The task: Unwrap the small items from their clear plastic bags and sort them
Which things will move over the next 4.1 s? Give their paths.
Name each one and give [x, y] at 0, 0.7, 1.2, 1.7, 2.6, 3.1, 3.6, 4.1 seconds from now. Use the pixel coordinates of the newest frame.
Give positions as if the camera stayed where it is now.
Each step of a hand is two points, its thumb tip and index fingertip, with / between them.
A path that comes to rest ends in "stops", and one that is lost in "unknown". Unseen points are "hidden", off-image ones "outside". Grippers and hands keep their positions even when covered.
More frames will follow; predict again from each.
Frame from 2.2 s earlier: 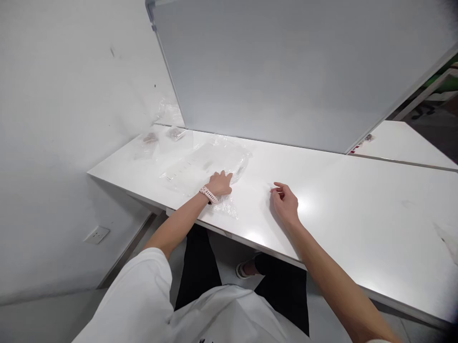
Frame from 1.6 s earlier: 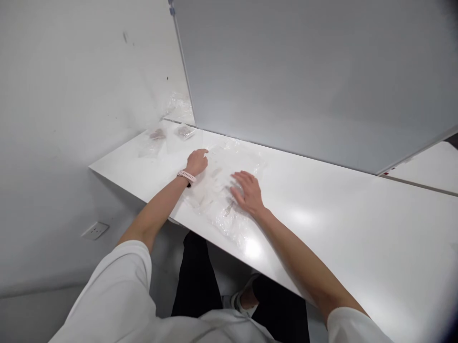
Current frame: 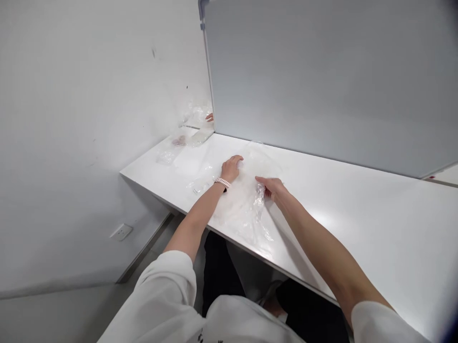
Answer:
large clear plastic bag: [247, 195] [379, 277] outside [248, 154] [245, 185] [250, 200] [251, 237] [248, 217]
left hand: [233, 168]/[243, 159] [276, 193]/[292, 187] unknown
right hand: [254, 177]/[261, 178] [440, 283]/[442, 272] outside [279, 134]/[271, 123] [254, 177]/[257, 171] [277, 189]/[272, 196] [302, 201]/[293, 197] [263, 205]/[256, 203]

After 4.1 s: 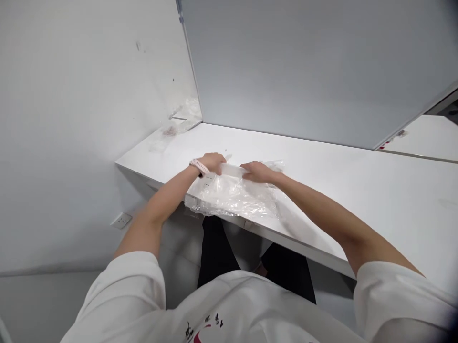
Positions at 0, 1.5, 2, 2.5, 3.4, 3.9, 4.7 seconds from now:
large clear plastic bag: [233, 191] [179, 157] [183, 128] [185, 109] stops
crinkled clear plastic wrapper: [163, 138] [163, 138] [163, 138] [174, 139] [236, 160] stops
small clear plastic bag: hidden hidden hidden [197, 135] [285, 175] stops
left hand: [222, 175]/[225, 173] [154, 166]/[148, 160] [171, 143]/[156, 134] [173, 149]/[178, 143] [233, 182]/[235, 171] [234, 183]/[233, 172] [243, 177]/[231, 158]
right hand: [244, 179]/[239, 179] [189, 155]/[191, 156] unknown

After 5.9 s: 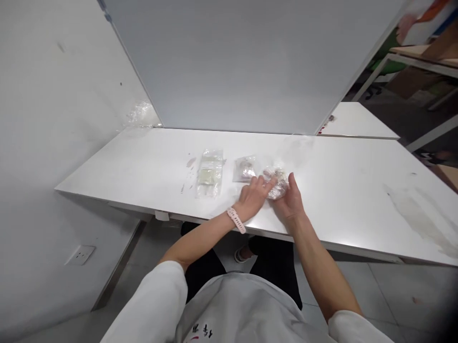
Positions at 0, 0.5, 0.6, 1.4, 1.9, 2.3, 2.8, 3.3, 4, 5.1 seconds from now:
crinkled clear plastic wrapper: [278, 179] [300, 180] [292, 179] [302, 181] [293, 198] [293, 203] [295, 207] [294, 207] [302, 207] [299, 204]
bunch of pink and gold badges: hidden [292, 184] [288, 180] [295, 183] [296, 190] [296, 188] [285, 180] [285, 187] [293, 192] [294, 193]
left hand: [260, 188]/[275, 175] [266, 208]/[273, 199] [268, 215]/[275, 207] [284, 212]/[281, 198] [285, 192]/[284, 187] [304, 200]/[302, 189] [300, 202]/[304, 195] [285, 220]/[287, 209] [302, 184]/[292, 180] [260, 184]/[263, 178]
right hand: [287, 174]/[270, 171] [312, 170]/[304, 170] [303, 167]/[298, 165] [321, 163]/[312, 162] [330, 167]/[331, 166] [322, 164]/[321, 163] [312, 166]/[310, 167] [304, 184]/[310, 180] [331, 169]/[331, 173] [354, 170]/[350, 176]

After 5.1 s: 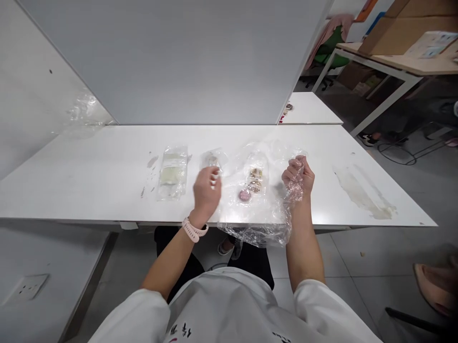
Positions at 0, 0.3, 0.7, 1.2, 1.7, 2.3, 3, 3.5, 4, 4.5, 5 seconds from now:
crinkled clear plastic wrapper: [261, 193] [264, 194] [260, 192] [253, 189] [253, 189] [253, 189] [253, 189] [253, 189] [253, 198] [192, 200] [86, 167]
bunch of pink and gold badges: [252, 184] [248, 184] [244, 185] [238, 186] [238, 192] [236, 193] [314, 154] [300, 141] [287, 129] stops
left hand: [220, 179]/[222, 172] [267, 190]/[265, 171] [243, 180]/[248, 179] [230, 180]/[236, 173] [227, 205]/[225, 177] [210, 199]/[220, 194] [207, 203]/[218, 201] [207, 204]/[216, 202] [245, 215]/[235, 177] [190, 178]/[203, 185] [123, 167]/[114, 170]
right hand: [302, 156]/[300, 161] [300, 157]/[300, 161] [304, 157]/[305, 164] [318, 160]/[320, 151] [233, 201]/[228, 186] [230, 203]/[225, 193] [317, 143]/[320, 143] unknown

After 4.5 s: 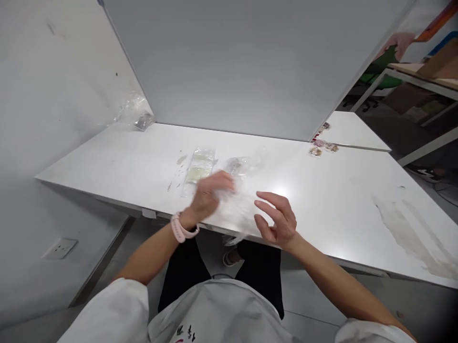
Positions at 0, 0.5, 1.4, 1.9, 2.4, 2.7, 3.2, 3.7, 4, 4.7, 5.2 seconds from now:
crinkled clear plastic wrapper: [235, 205] [131, 155] [137, 163] stops
small clear plastic bag: [238, 168] [238, 168] [249, 165] [256, 165] [249, 169] [248, 170] [241, 176] [246, 175] [252, 176] [272, 173] [274, 169]
bunch of pink and gold badges: hidden [234, 171] [244, 169] [250, 167] [247, 175] [246, 172] [240, 171] [241, 164] [240, 162] [238, 155] [234, 161]
left hand: [225, 182]/[233, 191] [157, 159]/[149, 161] [244, 172]/[246, 159] [237, 163]/[238, 165] [240, 166]/[244, 172] [237, 161]/[231, 156] [241, 175]/[231, 158] [259, 180]/[254, 187] [235, 175]/[228, 185] [232, 178]/[241, 164] [245, 179]/[256, 171]
right hand: [255, 214]/[249, 204] [259, 179]/[257, 171] [260, 168]/[259, 163] [284, 161]/[281, 165] [258, 184]/[257, 174] [262, 172]/[257, 180] [273, 168]/[267, 176] [264, 177]/[259, 173] [267, 176]/[263, 169] [285, 176]/[281, 171] [286, 176]/[282, 173]

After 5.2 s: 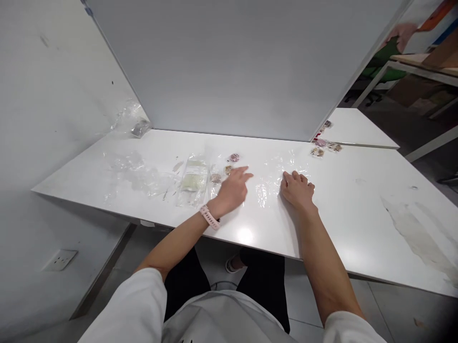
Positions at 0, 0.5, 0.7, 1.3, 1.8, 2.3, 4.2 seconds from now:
bunch of pink and gold badges: [228, 169] [228, 169] [231, 165] [231, 185] [252, 183] [259, 166] [330, 133]
left hand: [242, 186]/[253, 177] [207, 185]/[218, 170] [215, 178]/[229, 170] [231, 190]/[234, 169] [247, 187]/[247, 172] [250, 171]/[252, 163] [321, 142]/[320, 146]
right hand: [286, 179]/[282, 176] [272, 177]/[273, 169] [239, 162]/[239, 151] [237, 183]/[237, 170] [245, 188]/[248, 171] [247, 170]/[249, 158] [331, 139]/[334, 136]

